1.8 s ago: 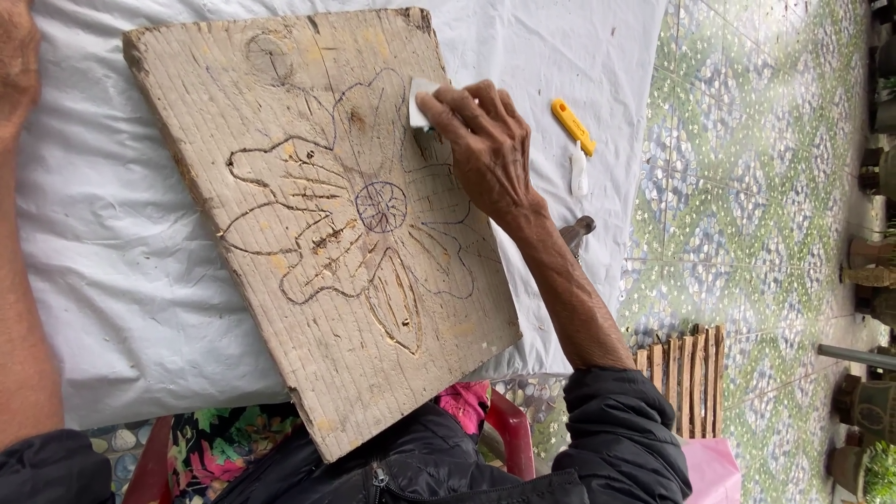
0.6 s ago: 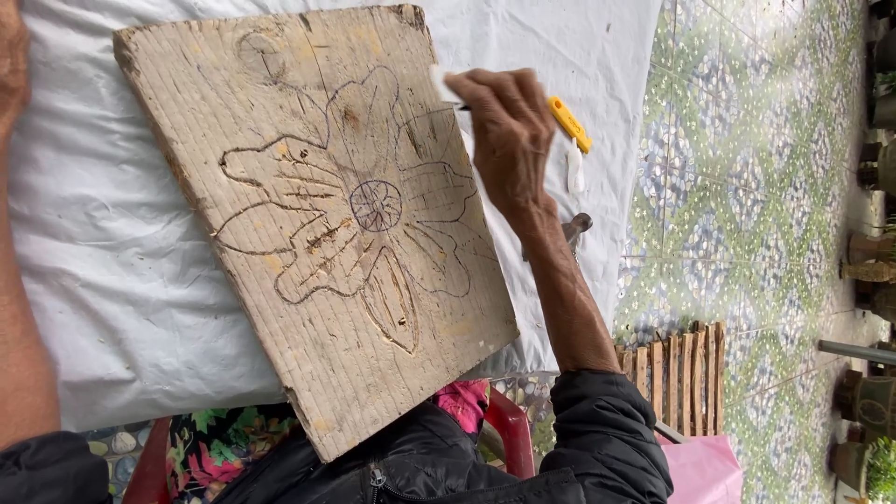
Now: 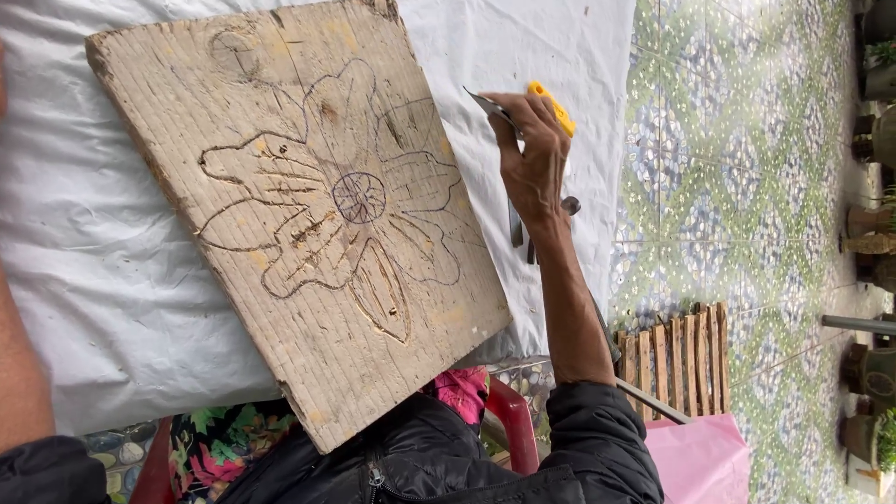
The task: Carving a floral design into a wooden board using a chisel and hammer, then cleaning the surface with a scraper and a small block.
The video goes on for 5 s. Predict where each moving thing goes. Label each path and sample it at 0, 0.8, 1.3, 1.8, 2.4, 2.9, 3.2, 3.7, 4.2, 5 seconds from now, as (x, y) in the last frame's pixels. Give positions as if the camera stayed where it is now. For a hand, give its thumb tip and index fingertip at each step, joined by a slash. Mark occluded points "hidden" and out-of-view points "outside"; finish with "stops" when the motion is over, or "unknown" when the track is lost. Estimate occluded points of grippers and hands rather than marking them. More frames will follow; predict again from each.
wooden board with flower design: (311, 207) (311, 207) (311, 207) (311, 207) (311, 207) (311, 207) (311, 207) (311, 207) (311, 207) (347, 215)
small white block: (486, 104) (506, 114) stops
wooden-handled chisel: hidden outside outside outside outside outside outside outside outside (158, 188)
right hand: (488, 106)/(482, 94) (520, 264)/(526, 235) (469, 336)/(501, 259) (461, 321)/(494, 260) (465, 319)/(494, 262) (472, 313)/(502, 270) (469, 315)/(498, 268) (465, 316)/(496, 265) (464, 316)/(509, 255) (459, 336)/(498, 264)

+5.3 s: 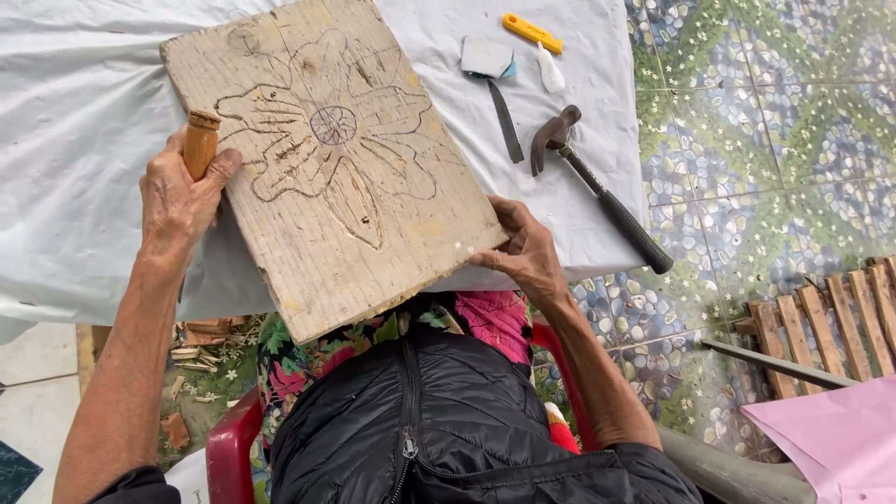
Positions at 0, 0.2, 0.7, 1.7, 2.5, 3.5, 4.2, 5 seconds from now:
wooden board with flower design: (333, 151) (326, 159) (308, 153) (236, 168) (245, 151) stops
wooden-handled chisel: (196, 154) (190, 151) (171, 83) (155, 49) hidden (207, 9) (247, 26) (284, 42)
claw hammer: (601, 193) (601, 193) (601, 193) (601, 193) (601, 193) (601, 193) (601, 193) (554, 115)
left hand: (236, 150)/(211, 133) (231, 151)/(208, 154) (215, 101)/(184, 105) (240, 47)/(245, 15) unknown
right hand: (469, 260)/(486, 202) (465, 258)/(469, 210) (415, 292)/(426, 247) (278, 327)/(256, 292) (428, 188)/(414, 170) (521, 170)/(517, 154) (575, 143)/(579, 121) (544, 109)/(548, 102)

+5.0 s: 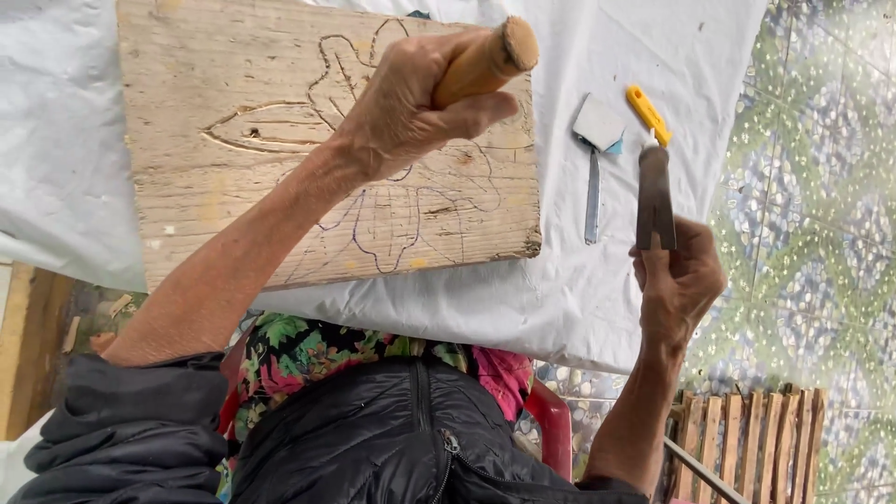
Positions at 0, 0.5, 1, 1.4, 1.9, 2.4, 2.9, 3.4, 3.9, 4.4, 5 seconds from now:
wooden-handled chisel: (455, 81) (472, 101) (466, 90) (357, 78) (411, 56) (447, 94) (444, 93) (454, 90) (467, 67) (471, 64) (479, 54)
claw hammer: (655, 231) (633, 139) (784, 123) (687, 144) (650, 151) (681, 162) (672, 163) (676, 160) (649, 135) (640, 119) (638, 132)
left hand: (508, 101)/(496, 93) (516, 125)/(507, 112) (518, 113)/(484, 113) (417, 9)/(379, 60) (464, 72)/(454, 74) (510, 116)/(472, 112) (507, 113)/(473, 107) (514, 112)/(477, 106) (518, 90)/(504, 77) (515, 95)/(511, 56) (509, 79)/(501, 63)
right hand: (657, 232)/(663, 226) (620, 116)/(626, 84) (728, 95)/(703, 98) (664, 119)/(638, 148) (628, 139)/(617, 133) (667, 133)/(641, 160) (652, 131)/(628, 182) (665, 131)/(644, 148) (641, 96)/(630, 70) (611, 102)/(594, 124) (641, 103)/(616, 92)

